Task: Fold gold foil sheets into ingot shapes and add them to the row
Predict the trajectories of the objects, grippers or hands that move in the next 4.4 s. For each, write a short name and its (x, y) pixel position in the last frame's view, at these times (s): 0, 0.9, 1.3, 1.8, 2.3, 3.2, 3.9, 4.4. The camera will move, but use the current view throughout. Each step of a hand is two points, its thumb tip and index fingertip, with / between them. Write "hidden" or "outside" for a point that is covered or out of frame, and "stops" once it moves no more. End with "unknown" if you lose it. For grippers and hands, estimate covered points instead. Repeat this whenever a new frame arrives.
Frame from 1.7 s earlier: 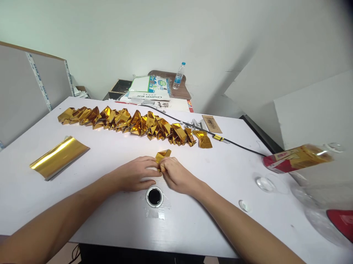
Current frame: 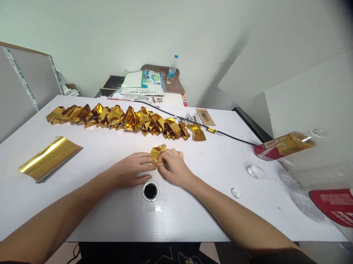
left hand: (151, 175)/(157, 172) (151, 176)/(157, 172) (152, 174)/(155, 172) (152, 171)/(155, 171) (152, 169)/(155, 171) (150, 169)/(157, 169) (147, 165)/(150, 166) (144, 167)/(143, 169)
right hand: (158, 164)/(160, 165) (158, 163)/(160, 164) (158, 164)/(161, 165) (159, 163)/(158, 163) (162, 164)/(157, 160) (161, 164)/(158, 157) (158, 166)/(150, 163) (163, 160)/(158, 159)

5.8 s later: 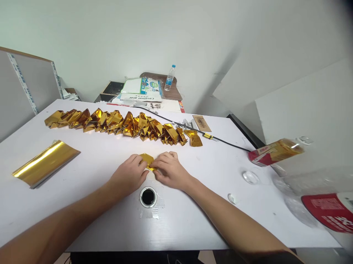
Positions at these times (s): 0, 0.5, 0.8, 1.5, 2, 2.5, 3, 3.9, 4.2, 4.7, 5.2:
left hand: (147, 170)/(146, 169) (147, 166)/(144, 169) (149, 167)/(151, 168) (149, 171)/(152, 173) (148, 170)/(149, 173) (148, 170)/(148, 172) (149, 169)/(150, 170) (138, 163)/(140, 165) (141, 168)/(144, 170) (143, 164)/(145, 165) (143, 161)/(139, 166)
right hand: (155, 170)/(150, 168) (154, 170)/(153, 169) (152, 171)/(153, 172) (155, 174)/(152, 174) (157, 175)/(152, 175) (158, 176)/(150, 178) (157, 177)/(150, 177) (157, 172)/(156, 171) (159, 169)/(157, 170) (161, 167)/(162, 168) (161, 162)/(162, 165)

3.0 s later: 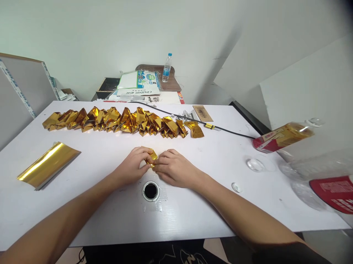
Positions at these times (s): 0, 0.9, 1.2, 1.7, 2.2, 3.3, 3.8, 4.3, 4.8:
left hand: (150, 164)/(151, 165) (138, 159)/(140, 161) (141, 164)/(145, 165) (143, 159)/(145, 160) (143, 156)/(139, 162) (159, 181)/(158, 160) (146, 171)/(147, 160) (145, 169)/(147, 159) (141, 159)/(142, 162)
right hand: (158, 172)/(151, 172) (158, 167)/(157, 165) (160, 164)/(158, 165) (161, 162)/(163, 162) (162, 157)/(163, 159) (159, 155)/(156, 154) (163, 161)/(159, 161) (154, 177)/(148, 157) (163, 160)/(156, 160)

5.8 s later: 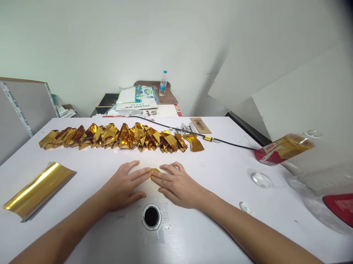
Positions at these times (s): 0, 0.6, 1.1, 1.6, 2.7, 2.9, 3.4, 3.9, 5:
small folded gold foil piece: (154, 172) (149, 174) (148, 179) (146, 177) hidden hidden hidden hidden hidden
gold foil sheet with pale back: (40, 190) (40, 190) (40, 190) (40, 190) (4, 206) (57, 149) (153, 178) (152, 178) (152, 171)
left hand: (144, 193)/(151, 175) (132, 181)/(140, 178) (138, 177)/(141, 178) (131, 172)/(135, 170) (71, 163)/(57, 177) (56, 150)/(57, 164) (133, 162)/(136, 173) (141, 169)/(137, 167) (141, 165)/(137, 165)
right hand: (159, 188)/(149, 178) (164, 184)/(158, 183) (160, 185)/(152, 182) (164, 177)/(160, 178) (141, 199)/(134, 193) (147, 201)/(140, 186) (159, 182)/(154, 187) (166, 174)/(158, 167) (165, 165)/(166, 170)

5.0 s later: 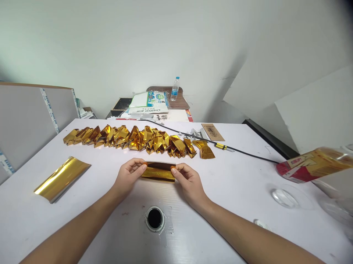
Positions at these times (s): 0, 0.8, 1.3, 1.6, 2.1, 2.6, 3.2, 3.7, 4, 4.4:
left hand: (148, 165)/(144, 165) (148, 165)/(145, 166) (148, 164)/(145, 166) (147, 163)/(145, 166) (147, 164)/(144, 167) (145, 166)/(143, 169) (143, 170)/(143, 172) (149, 174)/(154, 178) (141, 181)/(157, 183) (139, 188)/(156, 189)
right hand: (171, 168)/(173, 174) (172, 165)/(170, 169) (173, 165)/(171, 169) (173, 164)/(171, 168) (173, 164)/(173, 170) (170, 165)/(171, 171) (169, 170)/(170, 174) (168, 173)/(162, 171) (160, 194)/(157, 185) (162, 198)/(155, 188)

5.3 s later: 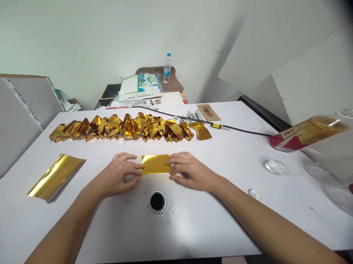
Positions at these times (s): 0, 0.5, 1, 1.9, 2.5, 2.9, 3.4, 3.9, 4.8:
left hand: (136, 178)/(141, 179) (148, 173)/(153, 175) (144, 159)/(148, 162) (145, 167)/(148, 169) (145, 164)/(145, 168) (150, 168)/(153, 166) (156, 176)/(163, 168) (156, 176)/(162, 168) (156, 176)/(160, 170)
right hand: (170, 178)/(169, 178) (168, 178)/(166, 173) (165, 165)/(159, 164) (166, 170)/(157, 162) (167, 165)/(161, 164) (168, 166)/(159, 164) (167, 171)/(157, 168) (165, 175)/(156, 167) (162, 180)/(157, 168)

